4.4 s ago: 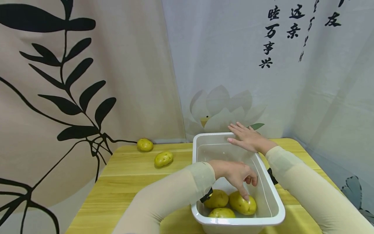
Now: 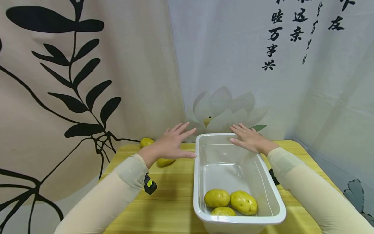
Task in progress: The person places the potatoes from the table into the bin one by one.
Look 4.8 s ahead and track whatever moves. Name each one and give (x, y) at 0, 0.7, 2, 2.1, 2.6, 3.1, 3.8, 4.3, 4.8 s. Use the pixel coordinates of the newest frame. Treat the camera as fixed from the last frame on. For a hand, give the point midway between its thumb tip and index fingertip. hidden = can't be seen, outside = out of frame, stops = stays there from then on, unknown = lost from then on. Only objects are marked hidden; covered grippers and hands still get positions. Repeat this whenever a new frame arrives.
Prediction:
yellow oval potato: (165, 161) (165, 161) (165, 161) (165, 161) (165, 161) (165, 161) (165, 161) (168, 154) (169, 154)
left hand: (193, 141) (178, 138) (172, 146) (172, 147) (175, 150) (174, 152) (175, 154) (174, 157) (173, 158)

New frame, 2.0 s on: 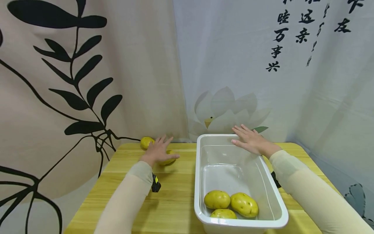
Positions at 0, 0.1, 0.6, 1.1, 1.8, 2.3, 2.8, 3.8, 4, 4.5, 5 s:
yellow oval potato: (168, 159) (168, 159) (168, 159) (168, 159) (168, 159) (171, 155) (172, 155) (173, 156) (173, 158) (173, 163) (172, 166)
left hand: (173, 146) (173, 146) (176, 150) (175, 151) (175, 154) (175, 157) (174, 158) (172, 159) (172, 162) (173, 167) (173, 169)

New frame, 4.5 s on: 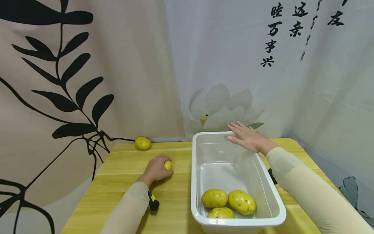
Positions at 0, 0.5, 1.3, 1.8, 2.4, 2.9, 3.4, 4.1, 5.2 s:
yellow oval potato: (167, 166) (166, 169) (166, 169) (167, 166) (168, 162) (168, 160) (172, 158) (183, 153) (213, 155)
left hand: (169, 167) (169, 169) (169, 169) (170, 166) (172, 164) (173, 161) (178, 158) (187, 154) (219, 158)

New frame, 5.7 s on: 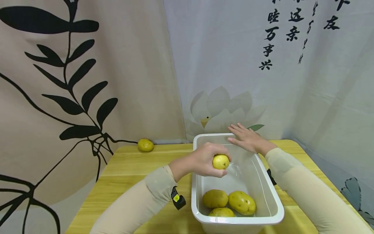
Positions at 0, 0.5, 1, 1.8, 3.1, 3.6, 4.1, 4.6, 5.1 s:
yellow oval potato: (220, 162) (226, 169) (236, 174) (251, 179) (248, 182) (248, 183) (247, 184) (233, 194) (235, 202)
left hand: (225, 167) (227, 176) (235, 183) (251, 187) (250, 192) stops

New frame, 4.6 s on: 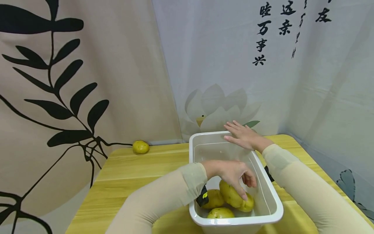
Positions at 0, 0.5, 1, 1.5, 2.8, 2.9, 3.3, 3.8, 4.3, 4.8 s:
left hand: (246, 193) (247, 191) (248, 189) (249, 188) (243, 186) (242, 186) (234, 181) (217, 173) (186, 160) (161, 147)

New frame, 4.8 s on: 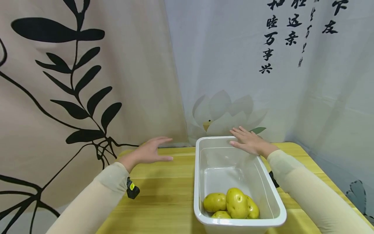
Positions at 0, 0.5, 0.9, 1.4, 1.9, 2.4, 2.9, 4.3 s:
left hand: (169, 148) (156, 145) (155, 147) (153, 149) (153, 151) (152, 153) unknown

